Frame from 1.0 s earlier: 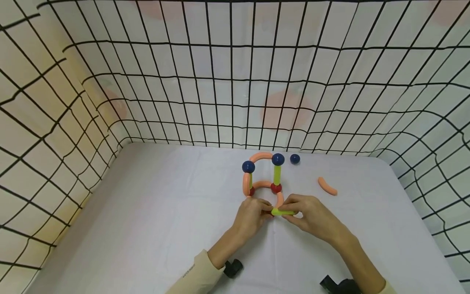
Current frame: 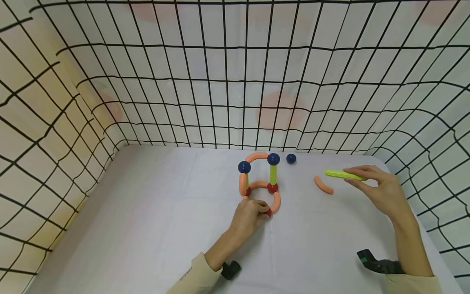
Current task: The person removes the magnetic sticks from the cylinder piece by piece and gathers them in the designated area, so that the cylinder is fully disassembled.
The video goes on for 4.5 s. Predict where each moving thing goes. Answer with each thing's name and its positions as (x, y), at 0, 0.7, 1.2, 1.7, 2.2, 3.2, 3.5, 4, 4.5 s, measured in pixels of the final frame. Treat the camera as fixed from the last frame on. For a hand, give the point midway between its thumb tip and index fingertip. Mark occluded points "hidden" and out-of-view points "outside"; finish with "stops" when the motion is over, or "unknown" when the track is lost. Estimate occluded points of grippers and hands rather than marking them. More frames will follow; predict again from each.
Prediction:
lime green straight magnetic stick: (344, 176) (359, 191) stops
orange curved magnetic stick: (242, 185) (242, 185) (242, 185) (242, 185) (242, 185) (244, 187) (250, 195) (258, 202) (258, 202)
orange curved magnetic stick: (256, 155) (256, 155) (256, 155) (256, 155) (256, 155) (255, 157) (251, 161) (246, 169) (245, 169)
dark blue magnetic ball: (273, 159) (273, 159) (273, 159) (273, 159) (273, 159) (273, 159) (268, 160) (260, 162) (258, 162)
left hand: (271, 211) (272, 211) (272, 211) (272, 211) (253, 215) (250, 192) (252, 199) (251, 205) (235, 176)
right hand: (348, 176) (363, 191) (360, 192) (358, 190) (338, 177) (268, 213) (276, 213) (283, 209) (279, 194)

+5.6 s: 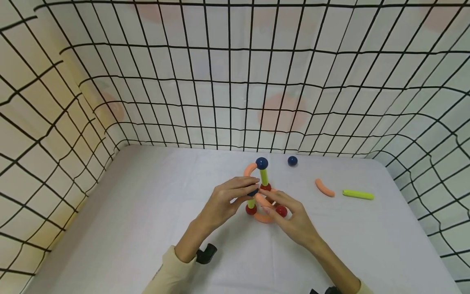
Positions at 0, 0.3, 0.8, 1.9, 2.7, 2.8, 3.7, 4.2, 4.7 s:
orange curved magnetic stick: (263, 202) (266, 201) (266, 200) (309, 178) (310, 188) stops
left hand: (259, 192) (260, 192) (260, 192) (260, 192) (259, 192) (259, 192) (259, 192) (257, 192) (236, 169)
right hand: (266, 199) (267, 200) (268, 200) (312, 178) (316, 190) (316, 190) (318, 190) (308, 185) (286, 198)

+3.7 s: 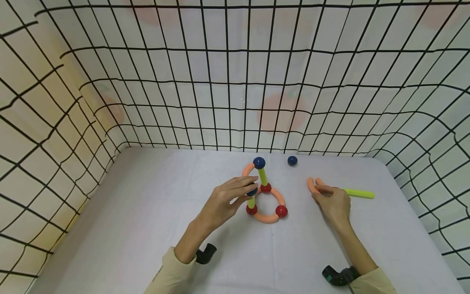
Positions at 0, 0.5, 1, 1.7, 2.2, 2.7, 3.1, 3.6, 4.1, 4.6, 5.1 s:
orange curved magnetic stick: (247, 171) (247, 171) (247, 171) (246, 173) (246, 176) (247, 182) (248, 184) (249, 184) (254, 185) (257, 182) (257, 178)
left hand: (258, 192) (256, 192) (235, 169) (259, 194) (257, 199) (259, 202) (258, 206) (245, 173) (256, 171) (265, 176) (268, 181)
right hand: (318, 190) (308, 184) (286, 198) (283, 209) (284, 205) (286, 200) (287, 198) (284, 187) (267, 198) stops

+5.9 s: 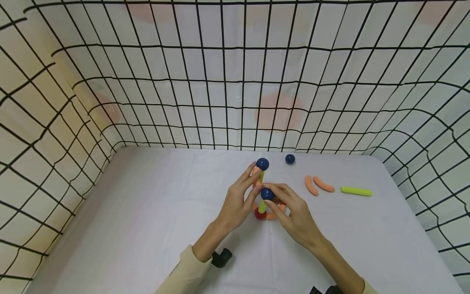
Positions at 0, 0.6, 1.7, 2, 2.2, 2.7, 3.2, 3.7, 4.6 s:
left hand: (265, 178) (265, 179) (261, 180) (259, 176) (259, 174) (259, 173) (259, 173) (258, 173) (248, 185)
right hand: (268, 195) (268, 195) (267, 196) (267, 196) (267, 196) (266, 196) (267, 196) (267, 196) (288, 182)

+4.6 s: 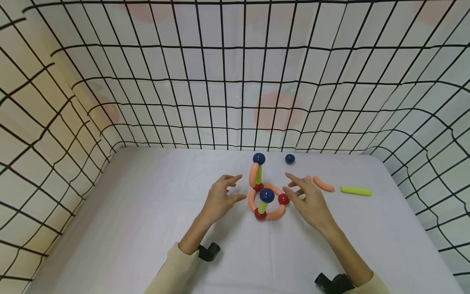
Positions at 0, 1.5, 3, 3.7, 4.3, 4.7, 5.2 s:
orange curved magnetic stick: (253, 174) (247, 174) (248, 192) (247, 192) (251, 191) stops
dark blue magnetic ball: (258, 158) (259, 161) (250, 173) stops
left hand: (248, 185) (262, 184) (253, 193) (246, 165) (256, 170) stops
right hand: (288, 182) (285, 196) (280, 182) (278, 170) (251, 189) (253, 189) (255, 190)

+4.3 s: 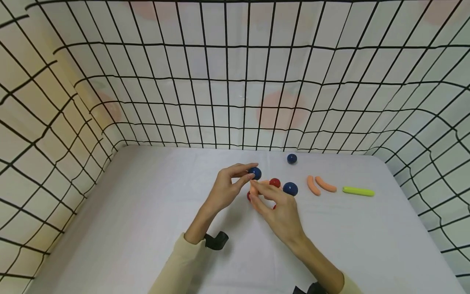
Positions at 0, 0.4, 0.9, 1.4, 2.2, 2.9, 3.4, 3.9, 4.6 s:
orange curved magnetic stick: (253, 191) (255, 190) (256, 190) (277, 175) (309, 173) (304, 183) (304, 184) (306, 188) (306, 188)
right hand: (254, 189) (255, 189) (258, 190) (279, 177) (312, 172) (306, 179) (306, 182) (308, 165) (265, 174)

